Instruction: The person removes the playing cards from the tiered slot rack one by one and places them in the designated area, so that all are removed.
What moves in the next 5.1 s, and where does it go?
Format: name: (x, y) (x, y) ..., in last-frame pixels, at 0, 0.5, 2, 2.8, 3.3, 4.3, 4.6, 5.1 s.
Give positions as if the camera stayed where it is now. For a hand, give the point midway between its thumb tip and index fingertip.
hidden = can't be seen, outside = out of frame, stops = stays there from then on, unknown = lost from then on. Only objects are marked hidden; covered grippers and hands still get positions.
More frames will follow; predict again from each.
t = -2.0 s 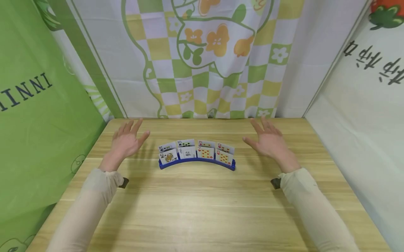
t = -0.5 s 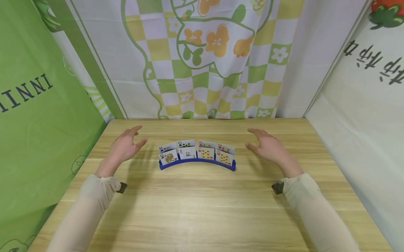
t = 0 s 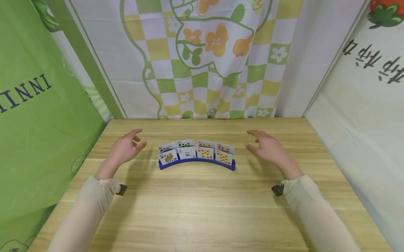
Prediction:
left hand: (148, 135) (149, 141) (151, 152) (155, 157) (158, 161) (163, 164) stops
right hand: (249, 138) (250, 141) (250, 151) (246, 155) (242, 156) (236, 157) stops

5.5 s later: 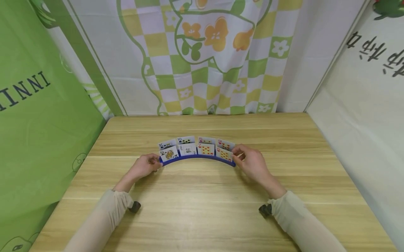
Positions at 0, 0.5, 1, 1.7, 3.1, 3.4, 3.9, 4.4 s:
eight of hearts playing card: (225, 155) (227, 154) (231, 154) (238, 157) (250, 145) (250, 143) (247, 140) (245, 142)
right hand: (234, 155) (238, 151) (241, 149) (247, 148) (259, 135) (258, 132) (256, 130) (253, 132)

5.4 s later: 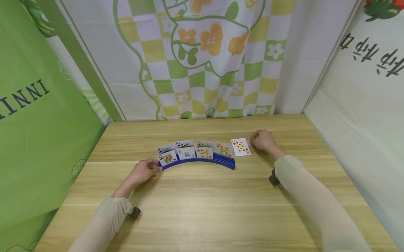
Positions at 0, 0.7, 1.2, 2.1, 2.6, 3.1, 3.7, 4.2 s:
right hand: (254, 140) (253, 140) (253, 139) (250, 141) (247, 143) (244, 145) (239, 148) (234, 148)

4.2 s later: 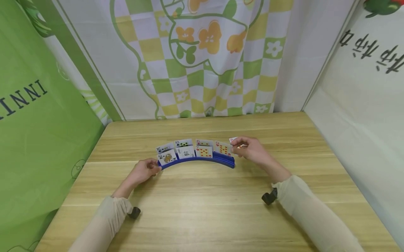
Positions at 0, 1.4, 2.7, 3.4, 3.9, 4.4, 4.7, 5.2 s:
ten of hearts playing card: (223, 148) (228, 148) (238, 143) (246, 141) (249, 141) (252, 143) (252, 143) (251, 147)
right hand: (233, 147) (237, 140) (246, 134) (253, 132) (257, 132) (259, 134) (260, 135) (263, 137)

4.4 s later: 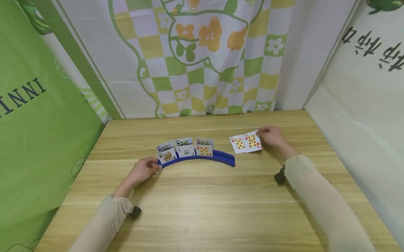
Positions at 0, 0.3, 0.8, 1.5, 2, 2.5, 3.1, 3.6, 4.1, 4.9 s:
right hand: (259, 132) (260, 134) (263, 136) (261, 135) (257, 134) (254, 136) (251, 138) (246, 139) (243, 142) (235, 145)

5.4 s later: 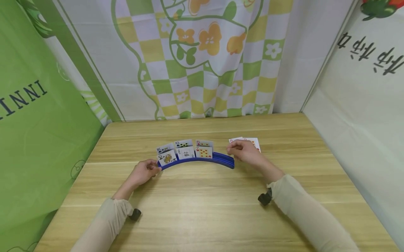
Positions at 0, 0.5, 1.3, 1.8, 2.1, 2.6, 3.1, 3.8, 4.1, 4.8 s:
seven of hearts playing card: (204, 153) (204, 153) (204, 153) (204, 153) (204, 153) (203, 153) (206, 153) (210, 153) (213, 157) (222, 157)
right hand: (230, 149) (225, 150) (218, 151) (216, 150) (215, 151) (214, 151) (216, 151) (220, 148) (222, 148) (230, 146)

